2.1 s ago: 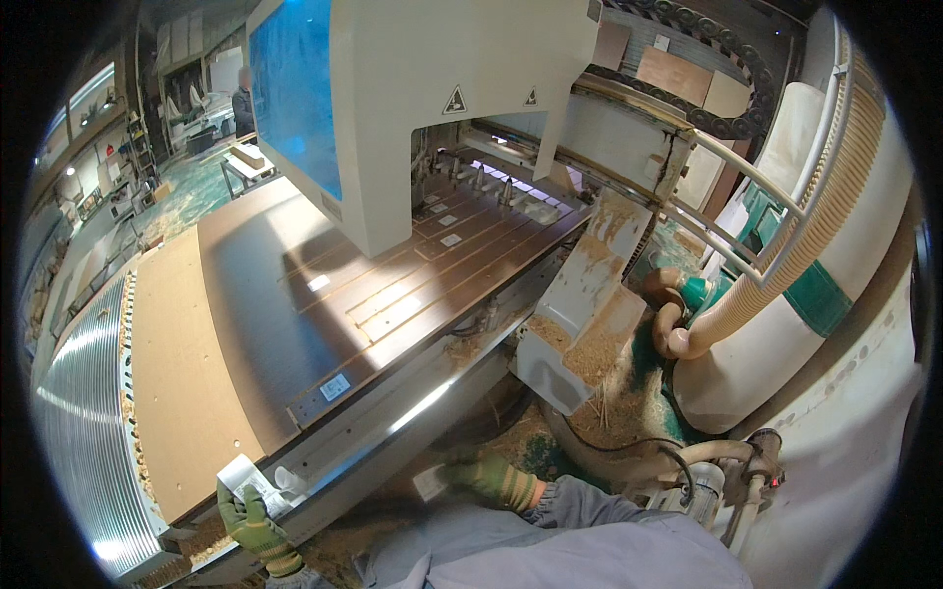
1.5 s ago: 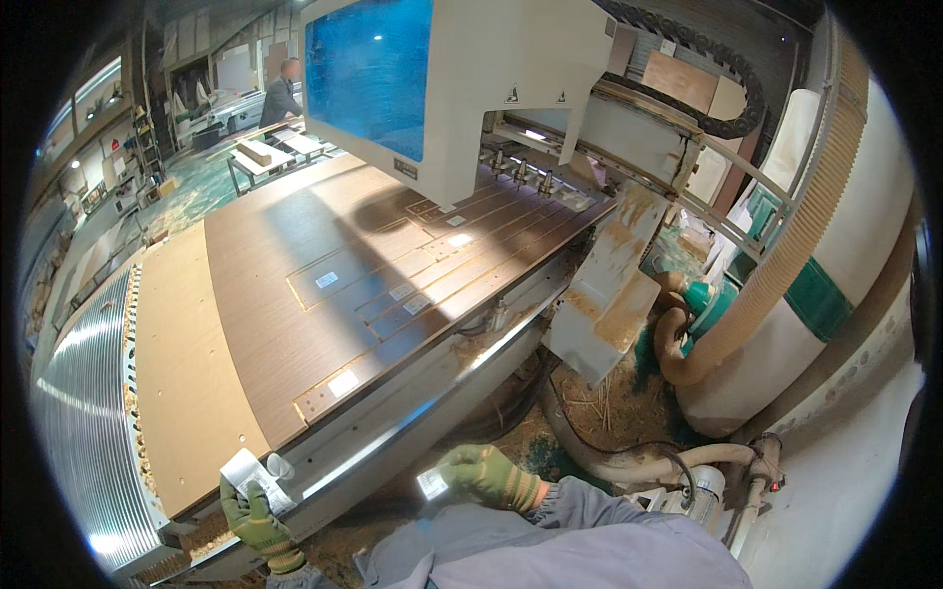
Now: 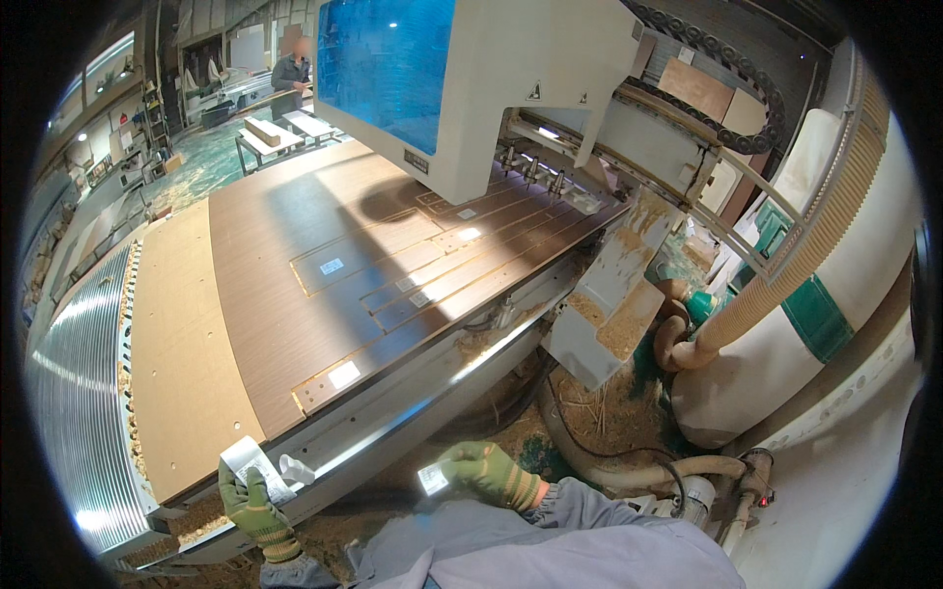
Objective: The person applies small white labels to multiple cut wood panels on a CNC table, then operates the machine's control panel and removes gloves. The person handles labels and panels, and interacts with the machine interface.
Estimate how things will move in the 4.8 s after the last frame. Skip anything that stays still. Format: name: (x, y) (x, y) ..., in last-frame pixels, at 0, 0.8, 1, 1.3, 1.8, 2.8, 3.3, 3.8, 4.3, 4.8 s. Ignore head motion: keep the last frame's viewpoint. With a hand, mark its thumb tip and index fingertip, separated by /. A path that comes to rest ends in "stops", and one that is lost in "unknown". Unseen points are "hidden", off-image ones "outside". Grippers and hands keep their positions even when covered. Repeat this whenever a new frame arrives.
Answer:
white label backing strip: (261, 465) (279, 432) (303, 378) (376, 277) (445, 220) (435, 225) (434, 230) (436, 229) (433, 231) (449, 219)
small white printed label: (433, 479) (437, 465) (458, 429) (495, 363) (526, 254) (458, 174) stops
left hand: (247, 469)/(227, 453) (268, 433)/(246, 412) (292, 380)/(271, 359) (372, 276)/(354, 262) (432, 211)/(419, 205) (428, 224)/(416, 219) (427, 227)/(417, 227) (429, 227)/(419, 225) (425, 226)/(415, 218) (443, 222)/(434, 211)
right hand: (447, 467)/(440, 467) (449, 457)/(443, 455) (468, 424)/(462, 426) (501, 365)/(495, 368) (532, 262)/(530, 264) (462, 175)/(463, 174) (458, 178)/(460, 179) (448, 185)/(458, 177) (456, 191)/(457, 181) (512, 264)/(515, 253)

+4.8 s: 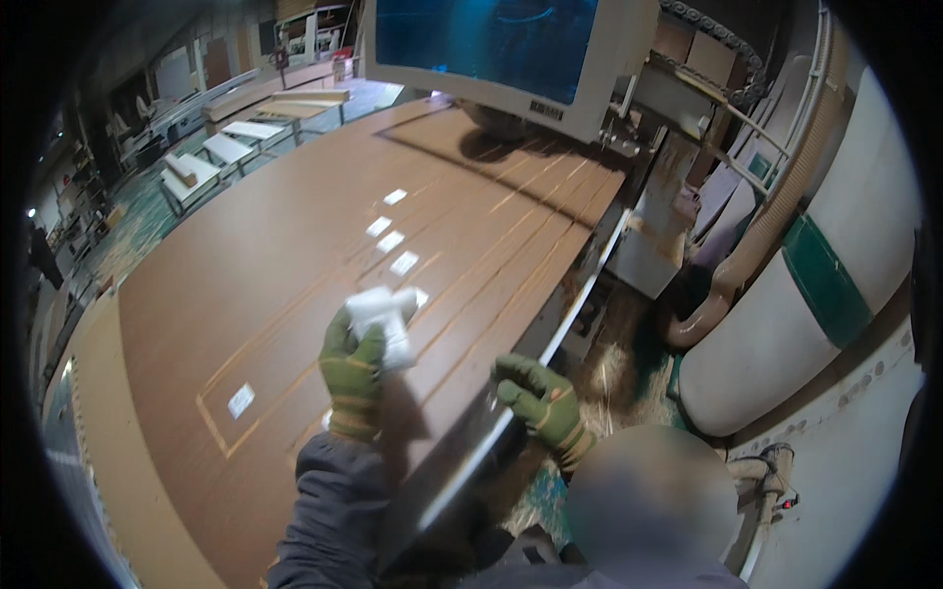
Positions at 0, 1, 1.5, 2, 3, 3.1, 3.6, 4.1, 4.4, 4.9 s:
white label backing strip: (383, 320) outside outside outside outside outside outside outside outside outside
left hand: (375, 332)/(359, 307) outside outside outside outside outside outside outside outside outside
right hand: (497, 395)/(498, 364) outside outside outside outside outside outside outside outside outside

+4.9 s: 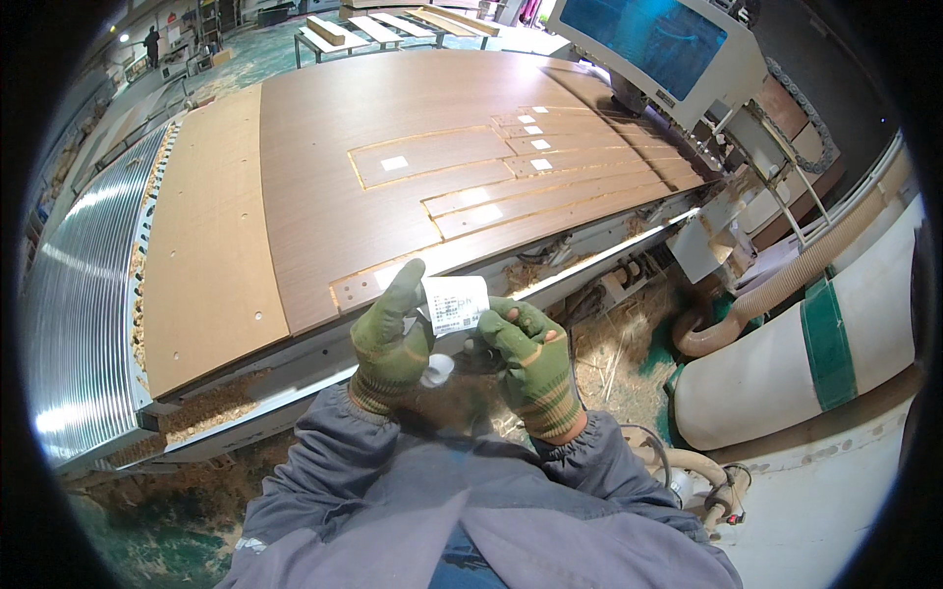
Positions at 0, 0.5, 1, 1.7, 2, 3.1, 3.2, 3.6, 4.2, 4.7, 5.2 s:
white label backing strip: (438, 361) (460, 336) (457, 361) (481, 333) (519, 320) (665, 209) (665, 193) (632, 174) (634, 175) (631, 167) (632, 163)
small white printed label: (457, 302) (467, 298) (472, 299) (487, 279) (530, 280) (684, 311) (693, 296) (699, 228) (650, 115) (630, 109) (632, 111)
left hand: (440, 313)/(418, 265) (458, 317)/(433, 265) (466, 323)/(459, 281) (459, 310)/(462, 285) (499, 300)/(511, 284) (661, 197)/(653, 174) (661, 180)/(652, 160) (625, 144)/(616, 130) (615, 153)/(606, 144) stops
right hand: (488, 320)/(481, 311) (495, 318)/(487, 307) (492, 322)/(488, 308) (501, 304)/(492, 297) (537, 305)/(526, 302) (692, 317)/(689, 317) (703, 299)/(699, 302) (709, 228)/(705, 230) (652, 113)/(650, 114) (629, 109)/(632, 110) (630, 112)/(632, 110)

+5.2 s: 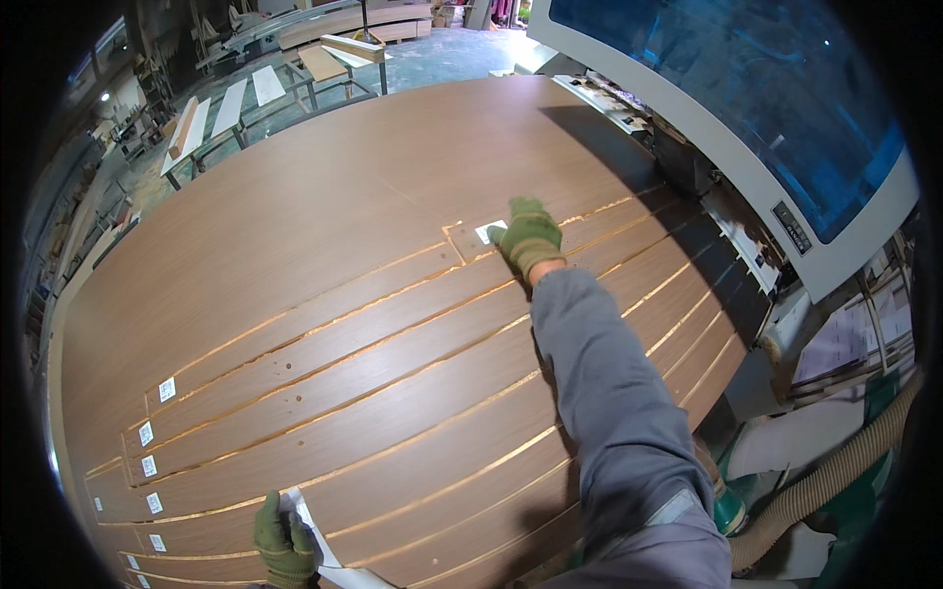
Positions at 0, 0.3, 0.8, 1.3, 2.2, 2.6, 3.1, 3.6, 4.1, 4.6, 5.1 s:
white label backing strip: (321, 551) (326, 555) (338, 543) outside hidden hidden hidden hidden hidden hidden hidden
small white printed label: (491, 231) (482, 228) (502, 276) (502, 276) (502, 276) hidden hidden hidden hidden hidden hidden
left hand: (288, 521)/(272, 497) (287, 517)/(271, 494) (292, 499)/(274, 473) unknown
right hand: (487, 235)/(507, 217) (463, 239)/(487, 213) (391, 523)/(398, 476) unknown

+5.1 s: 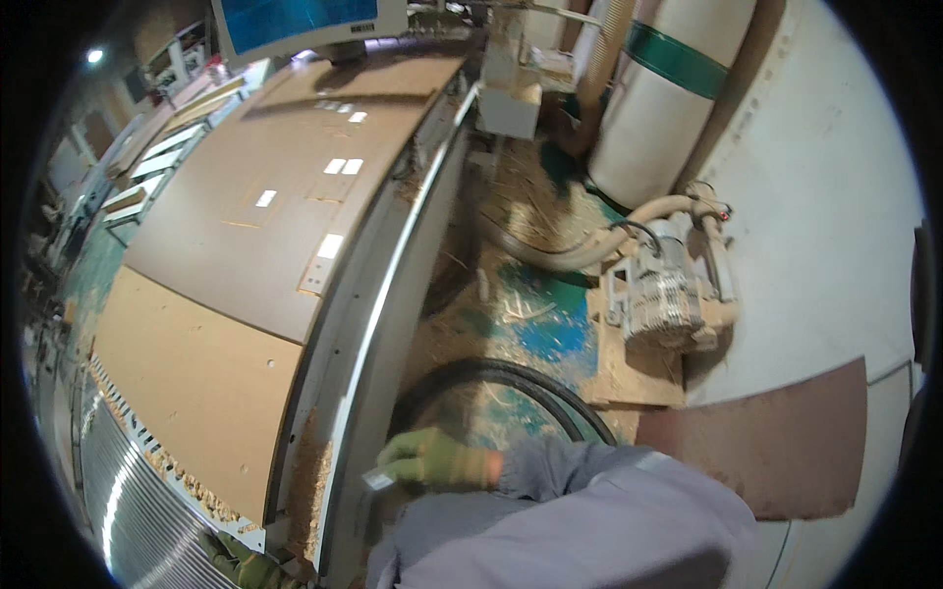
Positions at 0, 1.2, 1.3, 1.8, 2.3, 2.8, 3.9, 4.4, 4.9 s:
small white printed label: (379, 479) (468, 507) (455, 514) (405, 538) (387, 542) (386, 535) (362, 493) (280, 359) (220, 231)
left hand: (228, 528)/(206, 524) (280, 585)/(254, 582) (274, 585)/(249, 581) outside (240, 582)/(221, 580) (236, 570)/(218, 565) (235, 487)/(209, 477) (223, 413)/(205, 413) (231, 426)/(210, 422)
right hand: (393, 476)/(384, 467) (482, 498)/(475, 486) (470, 503)/(462, 491) (421, 529)/(414, 518) (410, 534)/(392, 530) (416, 523)/(397, 524) (390, 486)/(381, 482) (299, 353)/(300, 347) (223, 222)/(225, 225)

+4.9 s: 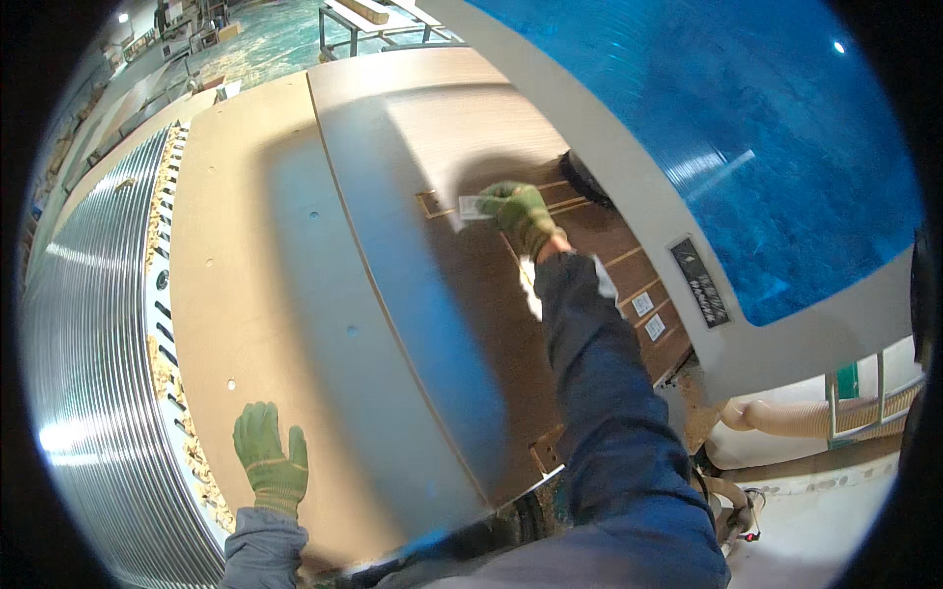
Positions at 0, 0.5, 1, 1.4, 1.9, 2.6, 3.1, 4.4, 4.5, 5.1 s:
small white printed label: (474, 208) (464, 192) (462, 195) (460, 195) (454, 193) (462, 195) (462, 195) hidden hidden hidden
left hand: (293, 436)/(268, 408) (292, 445)/(269, 415) (289, 444)/(268, 414) (290, 446)/(267, 416) (290, 439)/(265, 411) (297, 406)/(273, 381) (335, 541)/(315, 513) outside outside outside
right hand: (483, 196)/(480, 200) (467, 186)/(466, 185) (463, 191)/(465, 189) (462, 194)/(474, 178) (443, 207)/(467, 181) (510, 562)/(520, 543) outside outside outside outside

